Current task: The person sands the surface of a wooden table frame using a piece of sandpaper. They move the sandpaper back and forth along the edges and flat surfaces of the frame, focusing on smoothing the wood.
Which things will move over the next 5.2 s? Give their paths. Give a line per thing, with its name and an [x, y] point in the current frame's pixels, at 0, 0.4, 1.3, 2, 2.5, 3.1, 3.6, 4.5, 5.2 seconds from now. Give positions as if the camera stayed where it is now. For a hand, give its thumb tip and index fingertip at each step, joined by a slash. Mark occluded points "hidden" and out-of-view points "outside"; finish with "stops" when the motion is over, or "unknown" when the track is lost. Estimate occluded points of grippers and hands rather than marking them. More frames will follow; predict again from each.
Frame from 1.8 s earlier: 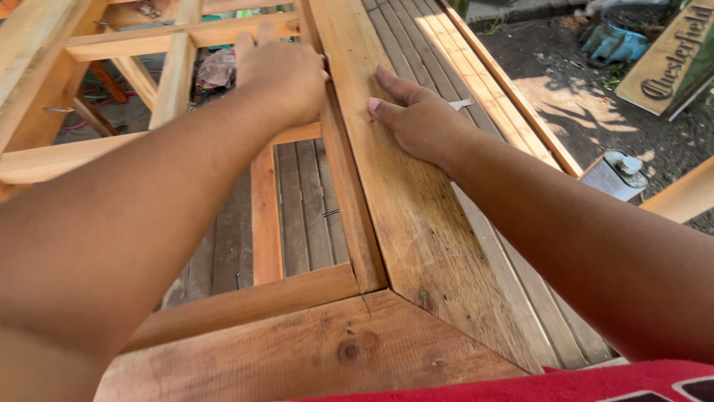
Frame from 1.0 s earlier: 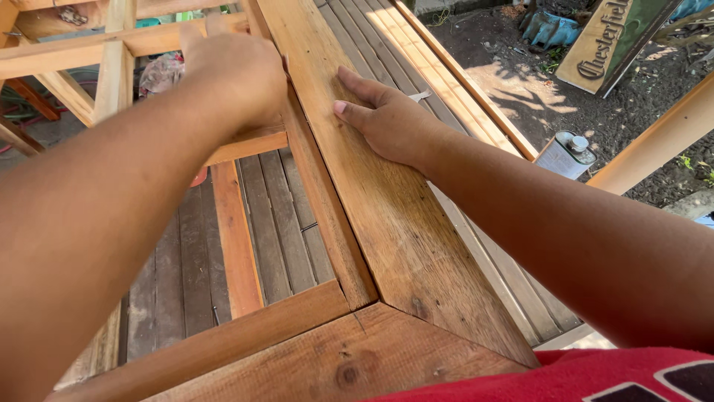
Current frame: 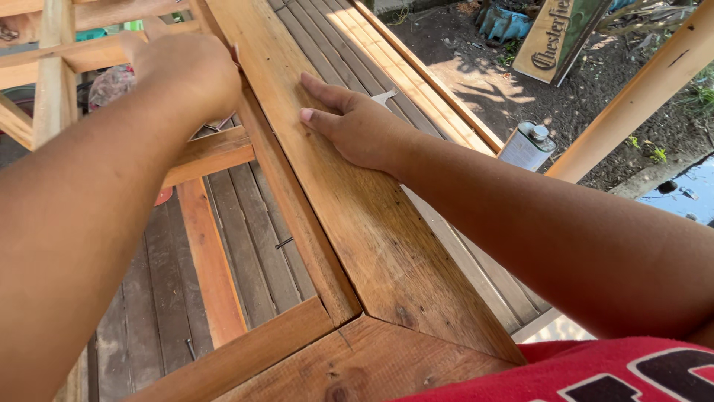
folded orange sandpaper: [234, 55] [241, 73] [258, 117] [307, 85] [311, 79] [316, 72] [393, 182] [250, 34] [306, 90]
left hand: [210, 90]/[210, 85] [209, 101]/[216, 84] [249, 130]/[232, 124] [319, 110]/[305, 67] [268, 34]/[272, 69] [318, 98]/[312, 55] [388, 215]/[391, 164] [252, 50]/[246, 23] [311, 117]/[301, 76]
right hand: [303, 115]/[304, 75] [304, 114]/[306, 76] [309, 111]/[312, 78] [356, 118]/[343, 130] [365, 127]/[350, 145] [370, 122]/[353, 133] [361, 130]/[333, 141] [362, 137]/[338, 153] [367, 135]/[334, 162]

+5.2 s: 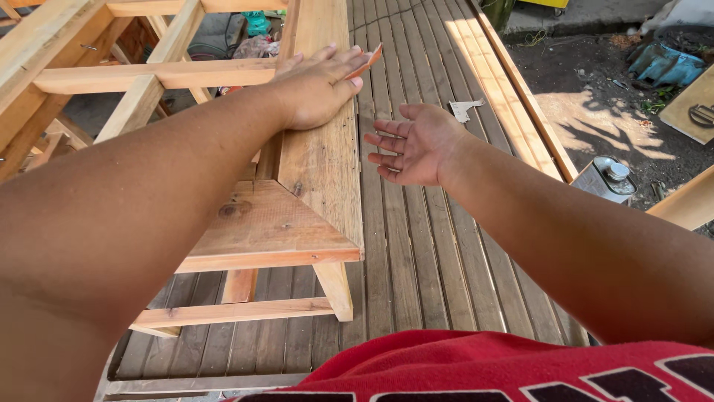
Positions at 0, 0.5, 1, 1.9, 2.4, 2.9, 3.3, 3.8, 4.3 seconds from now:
folded orange sandpaper: [363, 64] [388, 128] [418, 188] [345, 64] [401, 151] [363, 87] [364, 99] [426, 121] [486, 141]
left hand: [359, 83]/[364, 54] [383, 147]/[396, 113] [408, 210]/[428, 165] [346, 79]/[345, 52] [391, 170]/[400, 127] [363, 102]/[357, 74] [361, 118]/[360, 83] [417, 141]/[420, 127] [470, 151]/[465, 151]
right hand: [403, 110]/[372, 127] [414, 130]/[384, 144] [432, 165]/[404, 173] [428, 167]/[398, 178] [418, 143]/[387, 159] [416, 143]/[386, 162] [412, 136]/[380, 155] [450, 116]/[392, 138] [496, 150]/[486, 152]

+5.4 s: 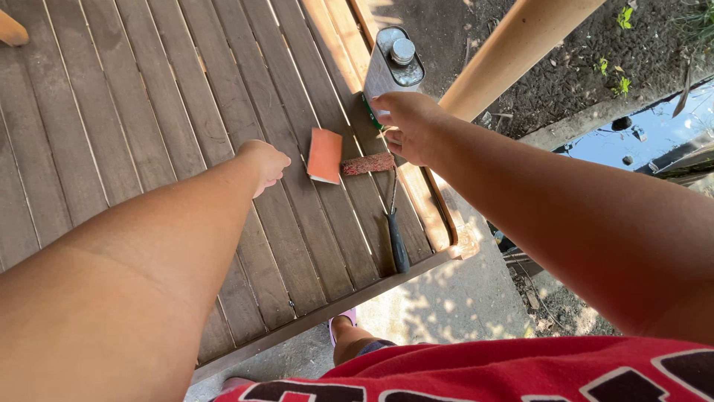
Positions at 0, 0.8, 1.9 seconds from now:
left hand: [285, 162]/[281, 157] outside unknown
right hand: [372, 104]/[382, 105] outside unknown

